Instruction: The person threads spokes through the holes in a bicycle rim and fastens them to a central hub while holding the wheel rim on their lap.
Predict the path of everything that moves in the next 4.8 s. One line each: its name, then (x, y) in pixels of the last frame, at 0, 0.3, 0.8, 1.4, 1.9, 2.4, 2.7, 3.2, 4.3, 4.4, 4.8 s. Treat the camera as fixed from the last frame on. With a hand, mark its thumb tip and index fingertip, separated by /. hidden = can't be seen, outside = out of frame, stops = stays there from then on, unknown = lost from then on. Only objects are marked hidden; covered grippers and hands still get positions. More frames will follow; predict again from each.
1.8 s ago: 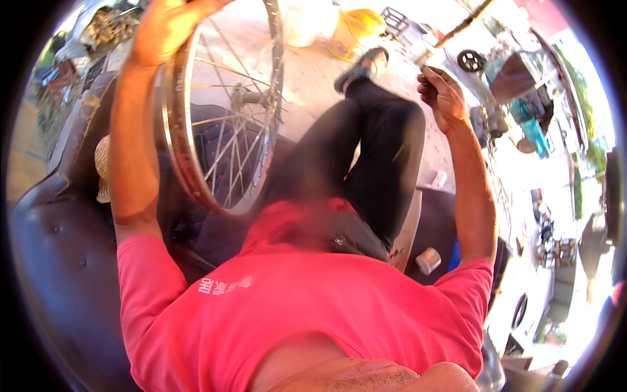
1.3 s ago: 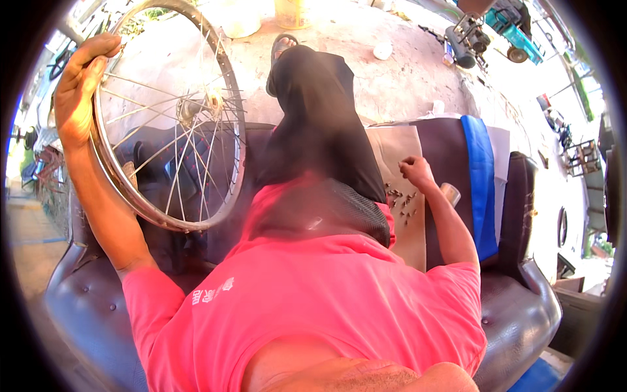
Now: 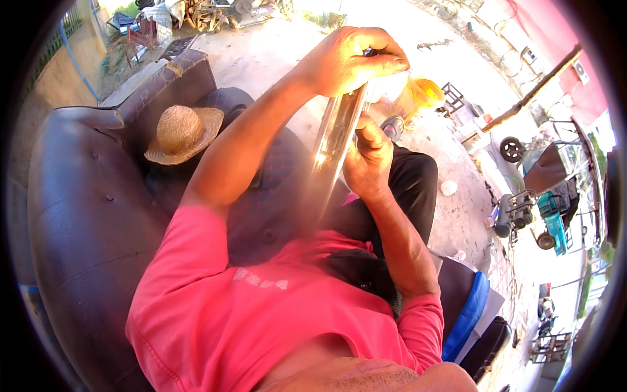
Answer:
metal spoked bicycle wheel: (333, 147) (329, 141) (310, 164) (323, 166) (353, 181) (352, 184) (348, 183) (352, 185) (318, 174) (321, 172) (324, 174)
left hand: (398, 66)/(402, 65) (408, 38)/(408, 39) (416, 72)/(417, 72) (424, 82)/(423, 80) (338, 107)/(349, 99) (335, 99)/(354, 96) (333, 95)/(348, 90) (343, 99)/(354, 96) (355, 103)/(360, 94) (359, 106)/(363, 95) (358, 104)/(364, 97)
right hand: (337, 134)/(337, 125) (346, 86)/(346, 84) (347, 114)/(353, 102) (361, 120)/(347, 113) (342, 123)/(331, 130) (342, 124)/(334, 126) (337, 122)/(329, 128) (343, 126)/(334, 133) (347, 131)/(335, 137) (349, 131)/(336, 138) (352, 134)/(335, 141)

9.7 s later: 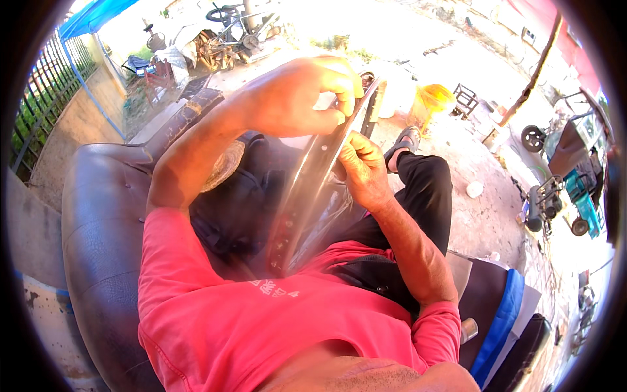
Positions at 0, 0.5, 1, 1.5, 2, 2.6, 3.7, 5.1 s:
metal spoked bicycle wheel: (317, 181) (318, 181) (314, 195) (316, 178) (317, 173) (330, 168) (335, 171) (336, 174)
left hand: (337, 117)/(338, 110) (336, 115)/(339, 108) (375, 105)/(371, 98) (406, 94)/(400, 91) (408, 80)/(407, 78) (410, 58)/(406, 59) (417, 63)/(416, 63) (419, 66)/(420, 64)
right hand: (337, 141)/(329, 152) (338, 141)/(329, 153) (350, 146)/(338, 147) (354, 124)/(354, 114) (342, 136)/(343, 126) (350, 94)/(357, 91) (358, 97)/(364, 93) (365, 100)/(369, 96)

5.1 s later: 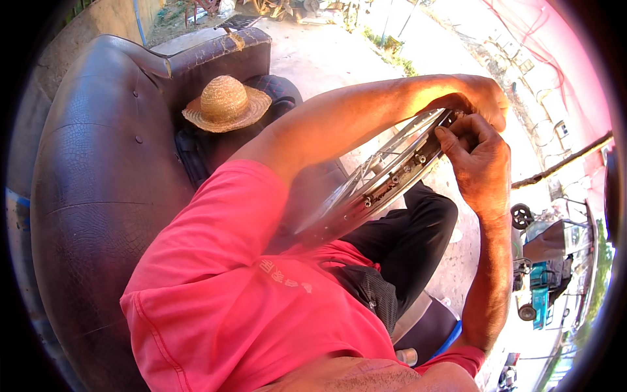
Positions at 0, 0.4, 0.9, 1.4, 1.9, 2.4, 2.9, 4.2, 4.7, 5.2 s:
metal spoked bicycle wheel: (378, 181) (378, 181) (380, 183) (380, 182) (383, 184) (379, 180) (373, 170) (397, 186) (403, 186) (410, 187)
left hand: (493, 131)/(494, 129) (495, 132)/(495, 129) (498, 136)/(497, 133) (495, 132)/(495, 128) (500, 150)/(497, 146) (499, 160)/(493, 151) (499, 140)/(491, 132) (508, 132)/(500, 133) stops
right hand: (450, 138)/(452, 135) (450, 141)/(453, 137) (451, 143)/(453, 137) (471, 125)/(468, 124) (507, 158)/(497, 151) (487, 204)/(478, 210) (391, 309)/(392, 310) (433, 163)/(447, 156) (434, 164)/(444, 151) (430, 165)/(442, 158)

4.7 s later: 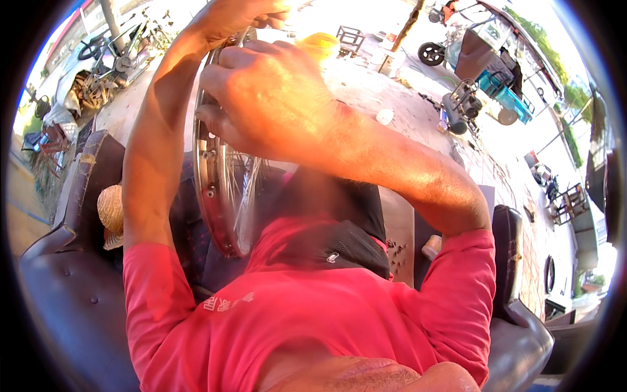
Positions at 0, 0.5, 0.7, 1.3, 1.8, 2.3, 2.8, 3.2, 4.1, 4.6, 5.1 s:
left hand: (285, 3)/(281, 14) outside/(285, 13) (294, 3)/(293, 15) (289, 0)/(291, 7) (284, 0)/(285, 7) (287, 0)/(285, 9) outside/(295, 10) outside/(293, 9) outside/(291, 6) stops
right hand: (220, 114)/(220, 93) (217, 118)/(222, 101) (236, 115)/(232, 97) (211, 115)/(214, 103) (211, 112)/(214, 100) (222, 89)/(213, 89) (216, 161)/(226, 143) (214, 154)/(220, 143) (215, 148)/(216, 135) (209, 160)/(213, 144) (208, 162)/(212, 137)

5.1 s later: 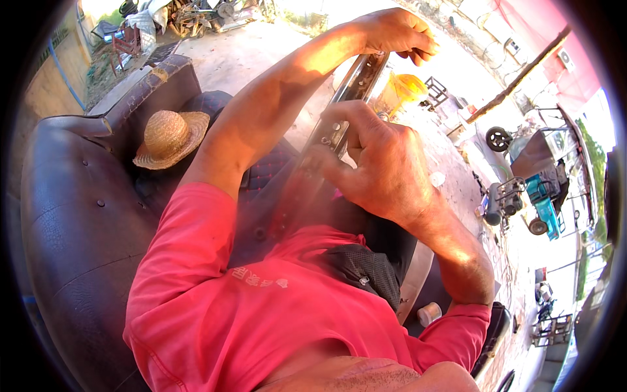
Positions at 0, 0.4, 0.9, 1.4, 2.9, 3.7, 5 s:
metal spoked bicycle wheel: (325, 145) (325, 144) (322, 144) (321, 145) (314, 139) (325, 128) (323, 167)
left hand: (438, 49)/(433, 55) (438, 49)/(432, 56) (433, 45)/(428, 52) (430, 44)/(425, 50) (422, 28)/(415, 38) (404, 13)/(399, 19) (392, 54)/(398, 58)
right hand: (328, 151)/(340, 132) (327, 150)/(341, 134) (328, 150)/(336, 135) (333, 145)/(328, 134) (429, 259)/(433, 254) (300, 158)/(297, 158) (380, 68)/(384, 69)

